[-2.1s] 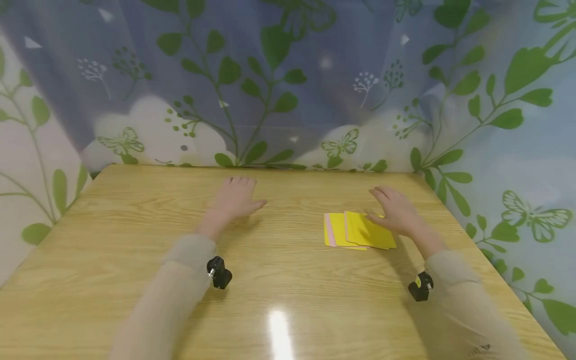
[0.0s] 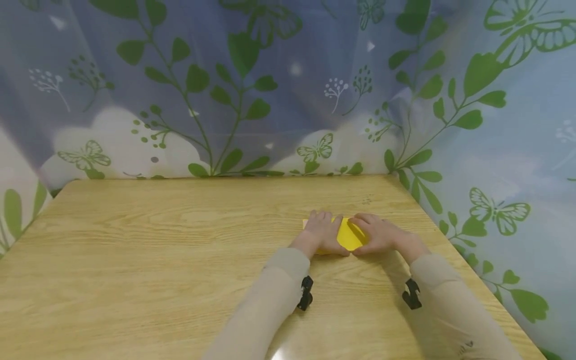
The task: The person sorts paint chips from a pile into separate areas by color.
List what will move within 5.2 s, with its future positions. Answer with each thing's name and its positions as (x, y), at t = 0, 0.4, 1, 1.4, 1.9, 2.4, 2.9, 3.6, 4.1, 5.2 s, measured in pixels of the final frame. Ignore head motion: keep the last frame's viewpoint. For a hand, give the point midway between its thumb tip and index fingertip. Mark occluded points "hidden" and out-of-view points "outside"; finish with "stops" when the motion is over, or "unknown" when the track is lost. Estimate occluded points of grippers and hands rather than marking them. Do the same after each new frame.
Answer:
yellow paint chip: (349, 234) (349, 233) (346, 232) (345, 230) (323, 225) (288, 227) (252, 233) (229, 242) (229, 240) (237, 231)
left hand: (343, 230) (345, 229) (344, 228) (339, 229) (313, 226) (278, 229) (244, 235) (222, 244) (223, 239) (237, 222)
right hand: (349, 233) (348, 231) (344, 231) (344, 229) (324, 224) (297, 230) (264, 235) (243, 239) (241, 237) (265, 217)

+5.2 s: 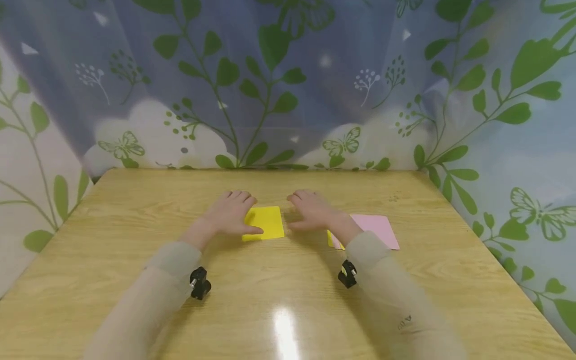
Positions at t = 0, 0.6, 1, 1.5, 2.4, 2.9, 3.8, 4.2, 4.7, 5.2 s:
pink paint chip: (375, 230) (375, 230) (375, 230) (375, 230) (376, 232) (374, 230) (341, 230) (315, 234) (285, 253) (268, 265)
left hand: (262, 214) (315, 220) (343, 225) (361, 233) (364, 228) (367, 227) (333, 230) (306, 235) (278, 256) (262, 267)
right hand: (289, 211) (349, 216) (369, 229) (373, 230) (372, 232) (369, 229) (340, 230) (321, 235) (294, 252) (278, 264)

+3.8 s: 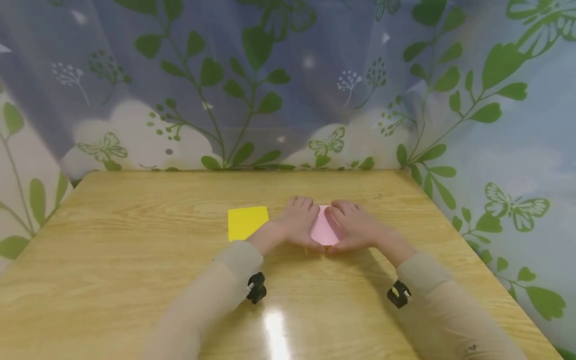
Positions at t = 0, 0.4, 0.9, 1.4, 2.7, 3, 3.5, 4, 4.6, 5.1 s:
pink paint chip: (325, 226) (299, 231) (269, 250) (252, 263) (247, 260) stops
left hand: (319, 228) (293, 234) (265, 255) (248, 266) (244, 261) (243, 260) (262, 244) (295, 233) (337, 230) (346, 231)
right hand: (326, 227) (307, 233) (281, 251) (264, 263) (259, 261) (257, 261) (283, 243) (331, 228) (357, 227) (356, 227)

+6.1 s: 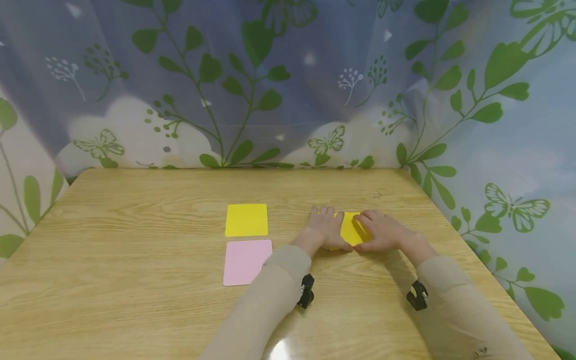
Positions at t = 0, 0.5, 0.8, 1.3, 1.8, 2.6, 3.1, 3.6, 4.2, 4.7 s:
yellow paint chip: (353, 228) (353, 229) (353, 230) (354, 230) (352, 229) (344, 229) (326, 223) (293, 216) (262, 214) (248, 212)
left hand: (345, 228) (345, 226) (346, 228) (346, 227) (344, 225) (337, 227) (318, 222) (284, 217) (256, 217) (242, 213)
right hand: (352, 229) (352, 229) (352, 230) (351, 230) (349, 228) (343, 229) (327, 224) (307, 218) (279, 214) (265, 213)

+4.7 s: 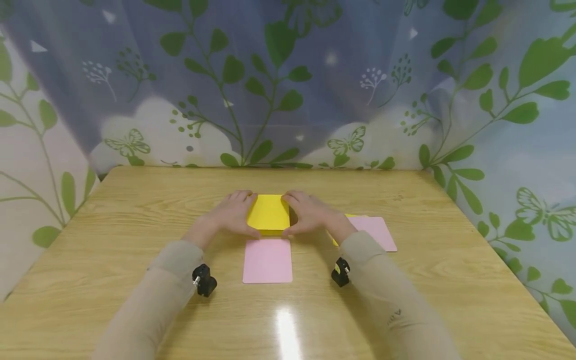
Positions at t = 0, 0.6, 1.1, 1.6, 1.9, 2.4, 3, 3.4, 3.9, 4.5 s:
left hand: (261, 212) (260, 215) (262, 217) (261, 213) (268, 210) (295, 212) (338, 225) (354, 232) (359, 233) (357, 227)
right hand: (283, 212) (279, 215) (281, 216) (286, 216) (299, 213) (331, 212) (366, 224) (373, 229) (373, 230) (368, 225)

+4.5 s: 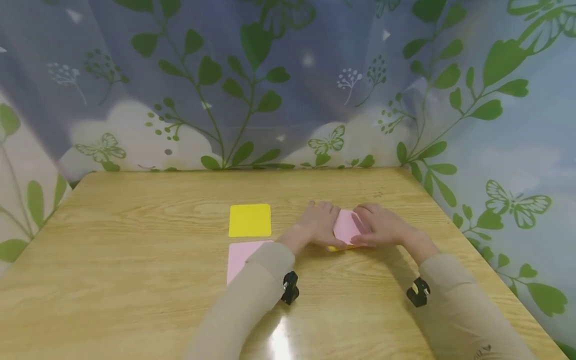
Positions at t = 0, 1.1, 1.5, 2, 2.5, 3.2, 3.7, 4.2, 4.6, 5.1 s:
pink paint chip: (348, 227) (293, 230) (267, 241) (251, 257) (248, 266) (245, 266) (246, 263) (249, 259) stops
left hand: (340, 225) (282, 230) (258, 242) (244, 255) (241, 262) (242, 261) (247, 255) (270, 240) (297, 232) (323, 231)
right hand: (350, 222) (306, 228) (285, 240) (271, 253) (265, 260) (265, 259) (267, 253) (305, 234) (334, 232) (347, 229)

